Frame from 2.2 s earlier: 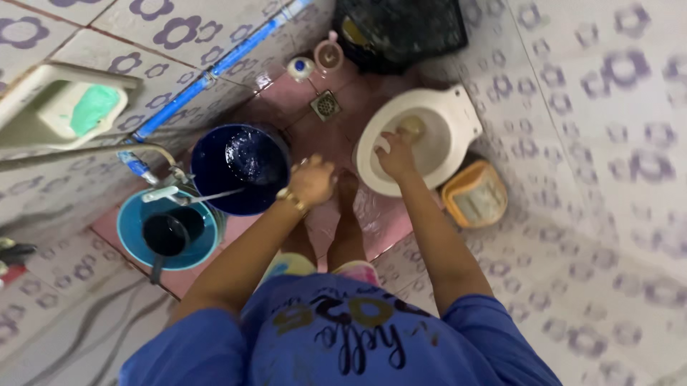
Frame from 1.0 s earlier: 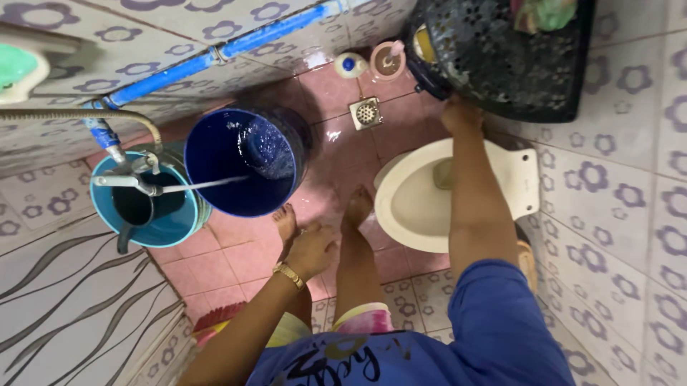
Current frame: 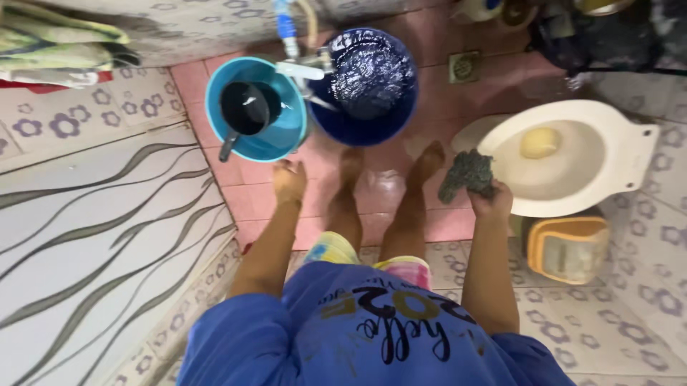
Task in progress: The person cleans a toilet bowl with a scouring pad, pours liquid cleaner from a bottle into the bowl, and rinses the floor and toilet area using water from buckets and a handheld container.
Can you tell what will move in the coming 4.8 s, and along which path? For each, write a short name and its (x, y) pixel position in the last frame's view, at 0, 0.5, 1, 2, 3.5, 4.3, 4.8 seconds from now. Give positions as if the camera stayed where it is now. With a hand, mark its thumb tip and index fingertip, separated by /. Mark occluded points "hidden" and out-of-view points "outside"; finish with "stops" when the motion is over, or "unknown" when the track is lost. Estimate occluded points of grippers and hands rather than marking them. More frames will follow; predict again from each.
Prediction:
gray steel scouring pad: (469, 173) (439, 192) (436, 181) (477, 168) (546, 104) (639, 152) (629, 189)
black water dipper: (245, 109) (248, 109) (248, 100) (440, 168) (514, 127) (526, 131) (537, 137)
left hand: (300, 163)/(287, 162) (246, 139)/(233, 133) (278, 124)/(280, 131) (411, 229)/(404, 198) (468, 193)/(463, 174) (476, 196)/(470, 175) (483, 200)/(479, 179)
right hand: (494, 178)/(486, 163) (455, 195)/(454, 175) (452, 195)/(445, 171) (457, 185)/(482, 172) (538, 123)/(543, 111) (620, 159)/(639, 153) (612, 187)/(630, 185)

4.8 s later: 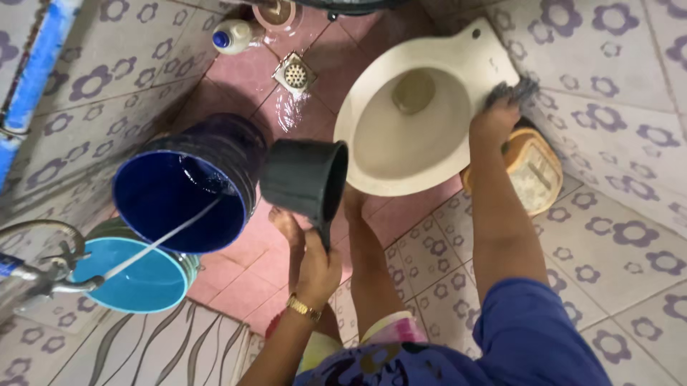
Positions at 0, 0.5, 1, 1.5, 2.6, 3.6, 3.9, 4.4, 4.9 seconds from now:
gray steel scouring pad: (510, 93) (496, 93) (498, 96) (407, 177) (342, 226) (362, 174) (363, 168) (362, 166) (346, 107)
black water dipper: (305, 179) (316, 161) (320, 177) (344, 213) (141, 269) (292, 219) (290, 212) (293, 177) (295, 166)
left hand: (331, 249)/(317, 228) (338, 237)/(329, 217) (337, 246)/(325, 224) (344, 285)/(339, 255) (166, 277)/(167, 277) (311, 288)/(301, 274) (311, 270)/(297, 255) (319, 244)/(308, 227) (320, 236)/(311, 219)
right hand: (491, 103)/(509, 89) (482, 123)/(489, 96) (489, 121)/(494, 106) (416, 189)/(419, 179) (345, 218)/(351, 209) (352, 194)/(358, 176) (347, 187)/(346, 170) (341, 173)/(337, 162) (347, 131)/(350, 116)

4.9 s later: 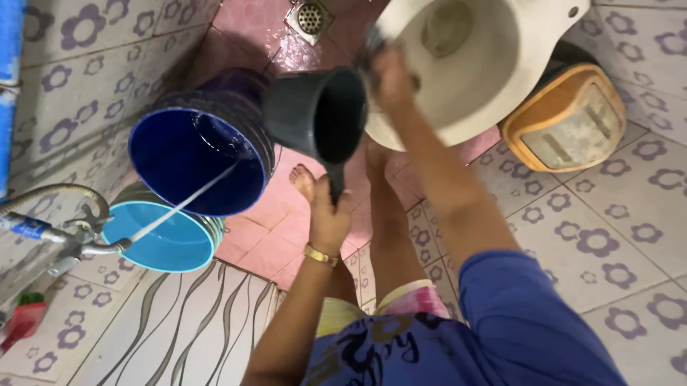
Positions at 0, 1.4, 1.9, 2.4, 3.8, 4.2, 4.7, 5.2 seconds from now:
gray steel scouring pad: (372, 45) (418, 129) (474, 131) (480, 120) (351, 186) (385, 174) (440, 154) (389, 193)
black water dipper: (317, 115) (386, 160) (331, 182) (342, 201) (239, 242) (362, 172) (320, 148) (251, 235)
left hand: (347, 193)/(336, 174) (392, 246)/(380, 213) (349, 262)/(339, 235) (342, 269)/(335, 253) (246, 326)/(243, 318) (306, 294)/(306, 279) (293, 274)/(289, 263) (237, 324)/(235, 316)
right hand: (374, 74)/(377, 56) (425, 140)/(426, 134) (467, 129)/(480, 129) (474, 118)/(480, 118) (349, 188)/(357, 178) (378, 164)/(395, 149) (436, 148)/(478, 127) (401, 196)/(415, 187)

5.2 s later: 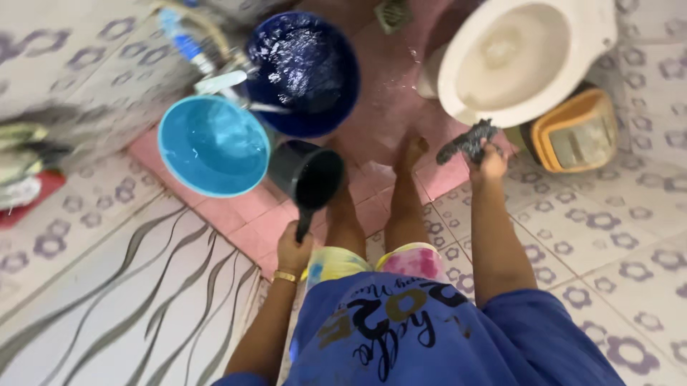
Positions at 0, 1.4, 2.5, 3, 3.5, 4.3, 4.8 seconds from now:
black water dipper: (307, 175) (213, 147) stops
white cleaner bottle with blue cap: hidden hidden hidden hidden hidden (449, 128) (481, 167)
left hand: (308, 233)/(305, 226) (391, 159)/(381, 151) (427, 108)/(422, 105) (401, 128)/(397, 119) (407, 129)/(403, 124) (438, 151)/(438, 117) (462, 177)/(474, 141)
right hand: (484, 142)/(495, 138) outside outside unknown

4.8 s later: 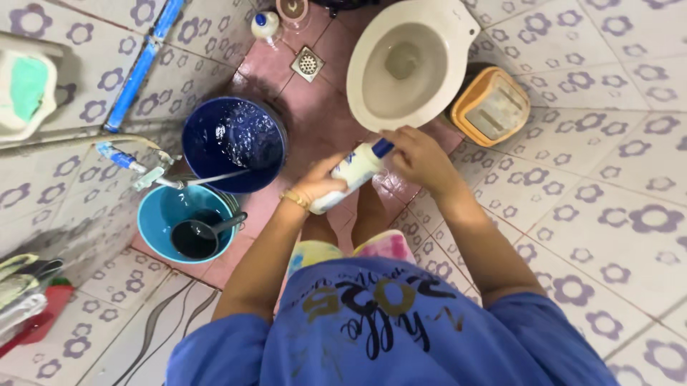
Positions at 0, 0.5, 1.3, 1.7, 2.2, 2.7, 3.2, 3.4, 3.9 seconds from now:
white cleaner bottle with blue cap: (346, 178) (368, 178) (344, 101) (345, 95) (370, 105) (354, 93) (372, 95) (393, 85) (401, 47)
left hand: (344, 189)/(349, 158) (366, 185)/(375, 166) (354, 104)/(354, 86) (357, 94)/(354, 82) (385, 103)/(381, 100) (370, 93)/(363, 92) (389, 94)/(383, 93) (407, 82)/(403, 82) (417, 41)/(411, 40)
right hand: (396, 153)/(384, 134) (431, 139)/(419, 128) (484, 158)/(487, 148) (487, 164)/(491, 155) (491, 169)/(494, 160) (493, 171)/(498, 161) (491, 173)/(494, 163) (495, 174)/(500, 165) (497, 178)/(502, 169)

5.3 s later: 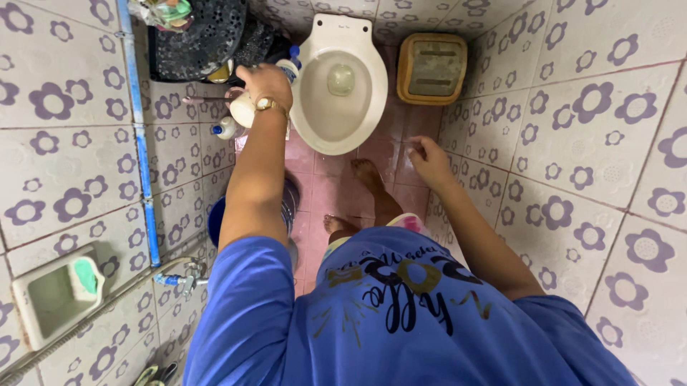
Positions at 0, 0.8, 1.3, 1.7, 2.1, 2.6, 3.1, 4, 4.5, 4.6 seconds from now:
white cleaner bottle with blue cap: (264, 91) (274, 146) (287, 143) (304, 122) (291, 146) (271, 150) (279, 135) (261, 90) (287, 135) (294, 137)
left hand: (272, 80)/(265, 77) (288, 137)/(287, 138) (301, 134)/(300, 136) (315, 113)/(315, 115) (305, 136)/(305, 139) (287, 141)/(285, 143) (296, 127)/(295, 128) (275, 86)/(270, 85) (304, 132)/(303, 131) (309, 129)/(309, 132)

